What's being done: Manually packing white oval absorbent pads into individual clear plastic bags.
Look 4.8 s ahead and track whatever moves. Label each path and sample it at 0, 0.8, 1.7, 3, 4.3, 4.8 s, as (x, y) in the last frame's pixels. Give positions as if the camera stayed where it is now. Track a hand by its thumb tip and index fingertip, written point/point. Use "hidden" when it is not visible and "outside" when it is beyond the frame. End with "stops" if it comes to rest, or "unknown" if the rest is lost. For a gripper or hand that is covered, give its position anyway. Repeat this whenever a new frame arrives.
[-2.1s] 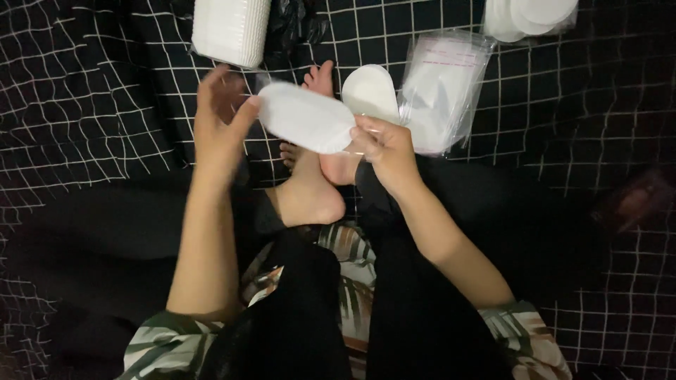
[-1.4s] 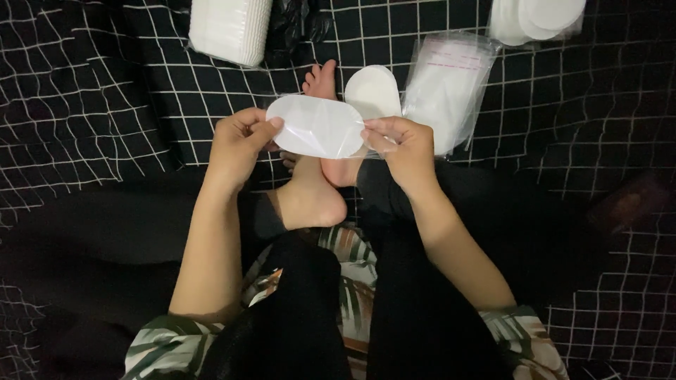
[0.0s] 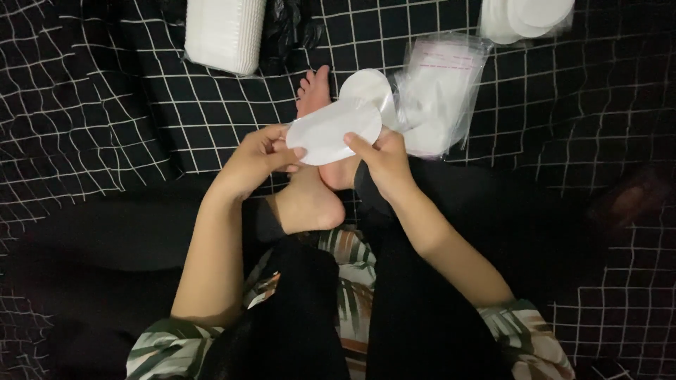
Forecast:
white oval pad in clear plastic bag: (333, 131) (327, 133) (330, 143) (317, 175) (287, 142) (386, 52)
left hand: (306, 155)/(306, 137) (293, 137)/(295, 135) (316, 171)/(317, 161) (315, 148)/(311, 152) (270, 116)/(266, 123) (275, 111)/(279, 106)
right hand: (345, 135)/(351, 123) (360, 117)/(351, 130) (367, 120)/(360, 132) (333, 147)/(335, 142) (332, 159)/(328, 154) (429, 95)/(431, 88)

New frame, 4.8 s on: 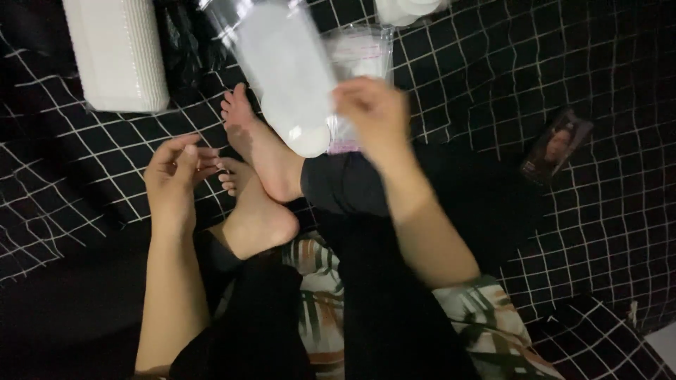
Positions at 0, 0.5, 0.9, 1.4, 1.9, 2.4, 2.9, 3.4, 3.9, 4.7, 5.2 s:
white oval pad in clear plastic bag: (283, 61) outside outside outside outside stops
clear plastic bag: hidden hidden hidden hidden hidden (353, 90) (356, 90) (356, 90) (348, 91) (281, 182) (277, 168)
left hand: (190, 144)/(196, 137) (199, 144)/(206, 139) (206, 144)/(212, 138) (211, 145)/(216, 139) (211, 145)/(216, 138) (207, 146)/(214, 138) (210, 146)/(214, 138) (213, 145)/(218, 138) (226, 152)/(223, 139) (283, 193)/(273, 200) (278, 178)/(277, 171)
right hand: (334, 94)/(334, 88) outside outside outside outside (360, 93)/(388, 85) (379, 91)/(384, 93) (396, 85)/(394, 97) (354, 91)/(346, 87) (293, 150)/(290, 139) (297, 134)/(293, 129)

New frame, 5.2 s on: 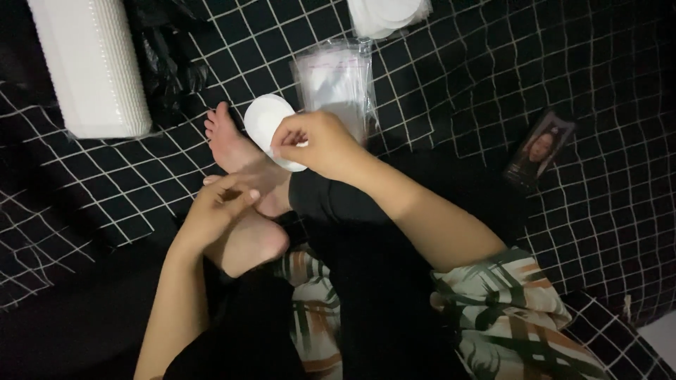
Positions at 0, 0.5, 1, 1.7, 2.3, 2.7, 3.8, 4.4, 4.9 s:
clear plastic bag: (261, 185) (257, 191) (254, 191) (235, 148) (235, 153) (233, 144) (242, 154) (242, 152) (230, 135)
left hand: (262, 194)/(261, 187) (254, 186)/(246, 196) (260, 189)/(256, 190) (215, 163)/(196, 141) (210, 164)/(212, 167) (202, 160)/(204, 166) (216, 163)/(214, 170) (228, 168)/(227, 173) (212, 158)/(214, 167)
right hand: (277, 151)/(273, 147) (279, 155)/(278, 153) (269, 174)/(263, 173) (272, 123)/(256, 131) (271, 139)/(252, 144) (275, 135)/(258, 134) (270, 144)/(258, 137) (271, 150)/(250, 137) (286, 123)/(270, 109)

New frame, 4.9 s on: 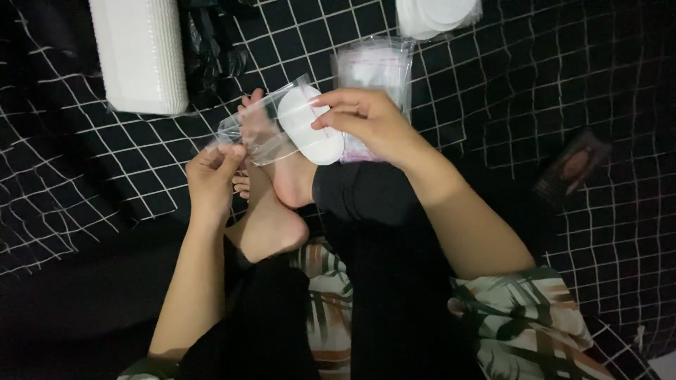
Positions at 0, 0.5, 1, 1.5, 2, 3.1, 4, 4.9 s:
clear plastic bag: (266, 125) (268, 124) (258, 118) (251, 111) stops
white oval pad: (309, 125) (309, 125) (309, 125) (309, 125) (306, 118) (306, 120) (305, 116) (337, 95)
left hand: (245, 145)/(245, 154) (244, 143)/(245, 154) (228, 142)/(237, 161) (221, 137)/(231, 149) (222, 138)/(234, 150) (223, 137)/(234, 150) (221, 138)/(230, 151) (218, 140)/(228, 158)
right hand: (326, 119)/(311, 103) (336, 107)/(317, 90) (343, 96)/(331, 83) (316, 148)/(304, 125) (313, 160)/(305, 125) (317, 146)/(313, 133) (319, 127)/(322, 130) (360, 124)/(354, 102)

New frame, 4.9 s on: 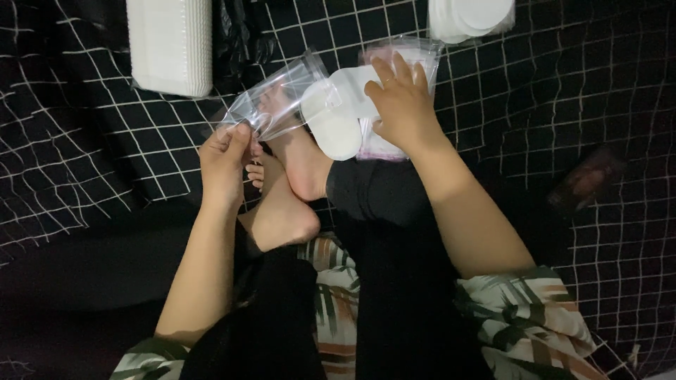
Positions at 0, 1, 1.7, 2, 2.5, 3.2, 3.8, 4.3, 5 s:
clear plastic bag: (275, 99) (278, 103) (274, 100) (277, 100) (284, 127) (289, 148) (280, 134) (289, 140) (288, 148)
white oval pad: (361, 91) (357, 84) (365, 64) (359, 82) (334, 118) (310, 145) (303, 132) (304, 140) (293, 149)
left hand: (244, 124)/(252, 144) (249, 127)/(258, 146) (244, 125)/(250, 143) (246, 125)/(251, 145) (263, 132)/(265, 151) (272, 141)/(272, 153) (262, 135)/(264, 137) (269, 143)/(272, 147) (270, 145)/(268, 133)
right hand: (381, 121)/(377, 99) (377, 98)/(375, 100) (395, 80)/(393, 80) (392, 92)/(388, 95) (362, 115)/(363, 124) (331, 149)/(332, 149) (339, 142)/(340, 134) (346, 133)/(345, 135) (332, 142)/(329, 149)

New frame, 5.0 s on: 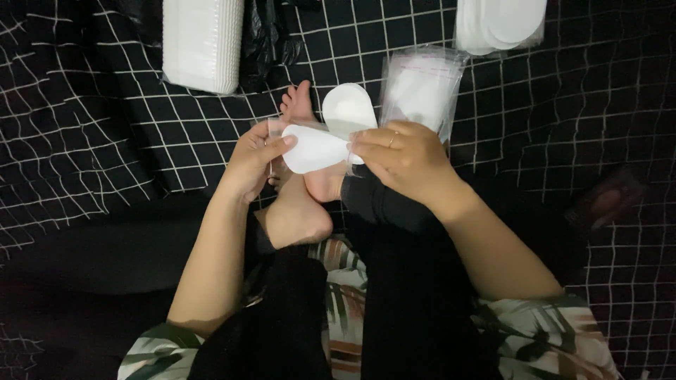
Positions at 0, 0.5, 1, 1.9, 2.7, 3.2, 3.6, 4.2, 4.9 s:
clear plastic bag: (312, 148) (305, 148) (320, 141) (350, 168) (349, 169) (325, 120) (363, 111) (375, 121) (387, 127)
white oval pad: (319, 149) (303, 148) (320, 140) (351, 169) (350, 170) (330, 131) (360, 116) (371, 127) (383, 134)
left hand: (294, 144)/(292, 132) (295, 148)/(290, 130) (328, 181)/(307, 100) (379, 152)/(386, 135) (387, 136)/(394, 129) (317, 88)/(318, 67) (350, 106)/(344, 67) (354, 126)/(351, 86) (351, 157)/(345, 165)
right hand: (357, 144)/(353, 151) (340, 155)/(337, 163) (359, 145)/(348, 149) (369, 163)/(361, 155) (364, 159)/(361, 152) (388, 129)/(412, 69) (353, 150)/(368, 95) (373, 127)/(368, 89) (427, 90)/(406, 91)

